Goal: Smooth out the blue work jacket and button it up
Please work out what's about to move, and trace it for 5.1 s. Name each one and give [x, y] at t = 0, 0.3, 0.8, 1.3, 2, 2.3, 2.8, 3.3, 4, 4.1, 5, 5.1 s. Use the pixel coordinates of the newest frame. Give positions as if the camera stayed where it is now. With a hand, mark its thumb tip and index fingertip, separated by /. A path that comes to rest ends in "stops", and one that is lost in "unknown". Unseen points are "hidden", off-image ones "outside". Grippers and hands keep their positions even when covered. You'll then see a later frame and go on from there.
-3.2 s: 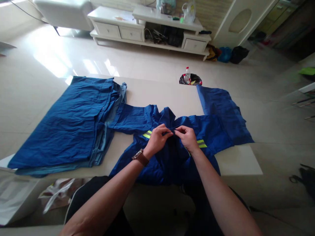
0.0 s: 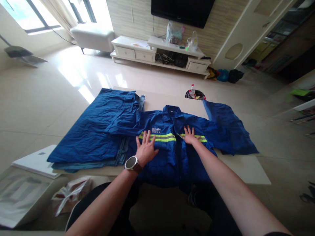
blue work jacket with yellow stripes: [173, 148] [174, 147] [174, 146] [173, 144] [174, 142] [175, 143] [175, 142] [174, 142] [173, 143] [173, 143] [174, 140] [173, 140]
left hand: [157, 150]/[155, 136] [165, 160]/[161, 143] [161, 153]/[161, 137] [167, 172]/[168, 149] [160, 158]/[167, 140] [145, 126]/[138, 122] [134, 117]/[130, 111] [133, 124]/[116, 117] [167, 168]/[170, 144] [167, 166]/[170, 143] [167, 161]/[167, 141] [167, 161]/[167, 141]
right hand: [180, 134]/[184, 127] [179, 132]/[183, 126] [190, 157]/[189, 148] [189, 149]/[188, 142] [190, 144]/[189, 137] [190, 144]/[189, 137] [190, 143]/[189, 137] [190, 143]/[189, 137] [191, 142]/[190, 136] [191, 142]/[190, 136] [188, 136]/[187, 130] [188, 136]/[187, 129]

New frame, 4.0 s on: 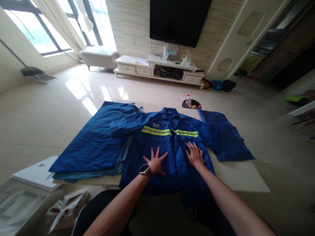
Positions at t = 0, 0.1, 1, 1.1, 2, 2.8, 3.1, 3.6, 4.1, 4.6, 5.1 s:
blue work jacket with yellow stripes: [170, 151] [170, 151] [171, 148] [170, 148] [169, 144] [170, 142] [170, 140] [174, 149] [172, 146] stops
left hand: [164, 177]/[167, 153] [164, 174]/[167, 151] [164, 170]/[164, 150] [164, 170]/[164, 150] [163, 156]/[163, 141] [170, 171]/[168, 150] [170, 171]/[168, 152] [187, 206]/[184, 193] [174, 185]/[174, 186] [177, 189]/[179, 193] [180, 189]/[177, 190]
right hand: [187, 150]/[187, 144] [187, 150]/[186, 143] [185, 144]/[184, 138] [184, 143]/[184, 137] [187, 166]/[187, 156] [184, 160]/[183, 160] [185, 166]/[186, 160] [196, 185]/[191, 179] [188, 181]/[185, 178] [190, 181]/[184, 177] [189, 179]/[181, 173]

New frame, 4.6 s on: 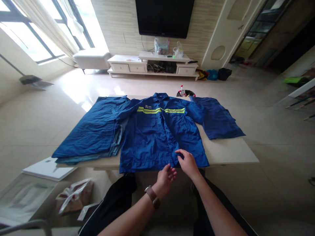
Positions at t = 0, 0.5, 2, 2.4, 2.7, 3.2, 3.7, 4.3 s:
left hand: [169, 165]/[171, 168] [171, 164]/[169, 166] [171, 157]/[172, 160] [168, 159]/[171, 163] [171, 158]/[172, 159] stops
right hand: [179, 156]/[174, 153] [178, 154]/[171, 151] [175, 156]/[173, 159] [174, 156]/[172, 158] [172, 156]/[171, 158] [174, 159]/[170, 155] [174, 157]/[169, 155] [176, 156]/[173, 156]

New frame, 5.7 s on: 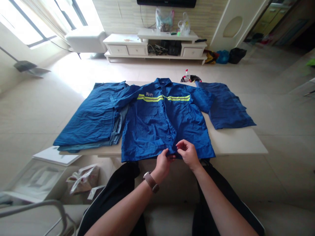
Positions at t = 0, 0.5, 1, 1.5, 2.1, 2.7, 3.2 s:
blue work jacket with yellow stripes: [166, 118] [166, 120] [168, 124] stops
left hand: [169, 147]/[170, 150] [169, 155]/[171, 165] [173, 164]/[176, 175] [172, 165]/[175, 179] [178, 154]/[180, 161] [178, 152]/[173, 147] [180, 151]/[176, 146]
right hand: [178, 150]/[177, 147] [175, 149]/[174, 147] [170, 155]/[168, 149] [181, 152]/[178, 149] [180, 153]/[180, 151] [180, 149]/[179, 148] [179, 148]/[179, 144]

